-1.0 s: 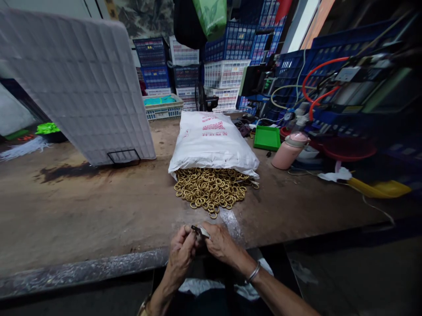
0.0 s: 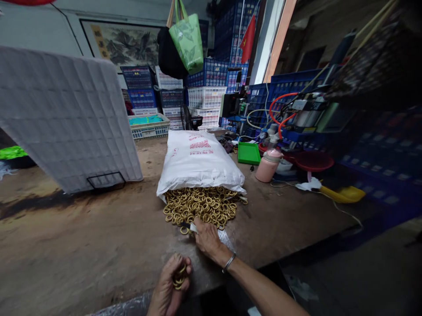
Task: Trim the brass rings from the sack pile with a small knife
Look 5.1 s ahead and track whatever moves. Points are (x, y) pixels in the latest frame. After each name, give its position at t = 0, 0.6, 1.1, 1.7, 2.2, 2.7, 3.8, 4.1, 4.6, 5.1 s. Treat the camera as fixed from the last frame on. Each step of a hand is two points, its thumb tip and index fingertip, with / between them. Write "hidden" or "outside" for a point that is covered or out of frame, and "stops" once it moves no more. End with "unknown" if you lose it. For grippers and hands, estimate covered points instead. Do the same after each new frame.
small knife with white-wrapped handle: (193, 227) (197, 242) (203, 240) (204, 240) (194, 252) (198, 244) (198, 241) (205, 238) stops
left hand: (182, 255)/(182, 260) (192, 243)/(191, 248) (192, 246)/(192, 250) (191, 250)/(192, 257) (188, 248)/(188, 253) (190, 251)/(190, 260) (187, 252)/(186, 256) (200, 260)/(197, 249) (194, 250)/(195, 252) (194, 251)/(194, 260)
right hand: (199, 233)/(195, 228) (200, 247)/(195, 244) (195, 238)/(196, 252) (196, 244)/(196, 253) (199, 258)/(194, 256) (205, 254)/(200, 248) (204, 251)/(200, 243) (201, 247)/(197, 242) (196, 242)/(197, 250) (195, 242)/(196, 250)

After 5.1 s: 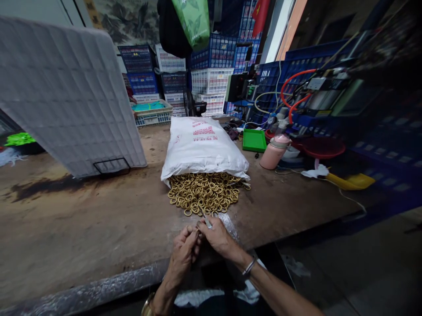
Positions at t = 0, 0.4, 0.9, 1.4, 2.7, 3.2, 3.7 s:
small knife with white-wrapped handle: (207, 221) (201, 231) (201, 225) (200, 230) (226, 177) (216, 177) (208, 184)
right hand: (199, 222)/(199, 229) (206, 235)/(200, 235) (213, 234)/(204, 230) (209, 238)/(199, 232) (226, 179)/(228, 178) (215, 178)/(217, 178) (210, 187)/(207, 182)

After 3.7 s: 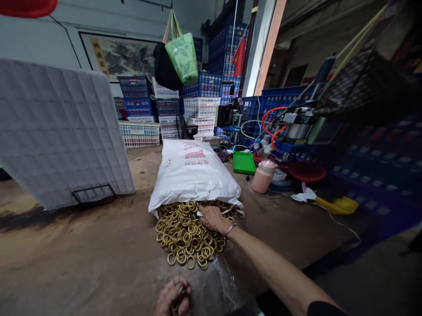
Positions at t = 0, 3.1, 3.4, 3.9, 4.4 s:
small knife with white-wrapped handle: (200, 213) (243, 247) (229, 268) (221, 282) (218, 292)
brass ring: hidden (230, 258) (216, 284) (210, 293) (210, 299)
left hand: (183, 282)/(186, 287) outside/(234, 304) (218, 300)/(220, 284) (214, 296)/(215, 306) (210, 299)/(210, 305)
right hand: (202, 217)/(199, 210) (232, 250)/(229, 249) (218, 276)/(216, 277) (210, 284)/(211, 292) (216, 294)/(213, 302)

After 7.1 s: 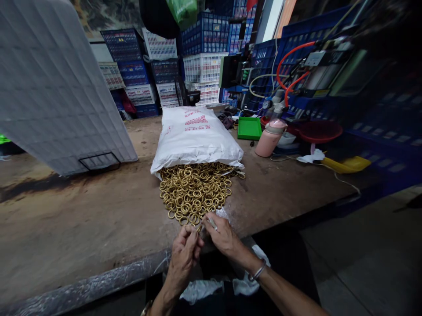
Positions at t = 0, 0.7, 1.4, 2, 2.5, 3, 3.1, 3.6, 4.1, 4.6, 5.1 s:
small knife with white-wrapped handle: (212, 222) (203, 233) (198, 237) (193, 231) (190, 230) (199, 228) (198, 225) (200, 224) (193, 236) (193, 237) (183, 223)
handful of brass rings: hidden hidden hidden (155, 266) (165, 264) hidden hidden hidden hidden hidden (167, 267)
brass ring: (199, 228) (195, 231) (190, 232) (159, 245) hidden hidden hidden hidden hidden hidden hidden
left hand: (197, 229)/(198, 236) (197, 234)/(197, 239) (191, 240)/(193, 246) (159, 243)/(162, 244) (167, 241)/(169, 245) (187, 233)/(190, 234) (190, 234)/(192, 235) (187, 234)/(190, 244) (187, 236)/(188, 240) (186, 239)/(187, 245) (168, 243)/(174, 251)
right hand: (206, 224)/(204, 229) (212, 240)/(202, 234) (208, 246)/(196, 238) (199, 235)/(194, 230) (195, 234)/(193, 225) (190, 227)/(193, 231) (189, 225)/(192, 232) (193, 222)/(195, 232) (204, 245)/(193, 238) (201, 246)/(192, 239) (192, 229)/(187, 217)

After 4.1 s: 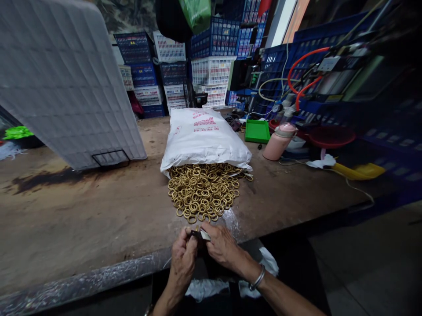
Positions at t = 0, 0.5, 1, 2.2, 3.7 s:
small knife with white-wrapped handle: (202, 234) (201, 236) (191, 222) (206, 221) (202, 232)
left hand: (197, 233)/(197, 238) (196, 236)/(196, 243) (179, 239)/(184, 247) (197, 228)/(198, 234) (199, 230)/(198, 237)
right hand: (212, 244)/(201, 236) (209, 245)/(201, 237) (199, 227)/(195, 216) (198, 220)/(202, 228) (213, 241)/(203, 233)

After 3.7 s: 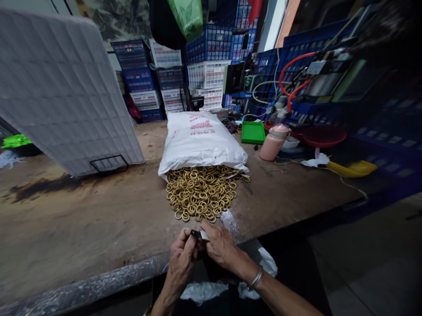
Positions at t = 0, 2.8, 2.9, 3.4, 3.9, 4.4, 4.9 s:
small knife with white-wrapped handle: (201, 234) (240, 215) (239, 215) (219, 223) (204, 236) (202, 235) (201, 232)
brass ring: hidden hidden (231, 223) (209, 230) (197, 233) (194, 232) (193, 237)
left hand: (197, 232)/(196, 240) (244, 235)/(239, 232) (235, 226)/(233, 229) (211, 229)/(209, 238) (195, 230)/(193, 236) (193, 230)/(191, 237) (192, 236)/(191, 247)
right hand: (212, 243)/(202, 236) (229, 217)/(228, 221) (229, 217)/(229, 221) (211, 223)/(212, 230) (209, 242)/(202, 240) (210, 243)/(199, 237) (208, 240)/(200, 233)

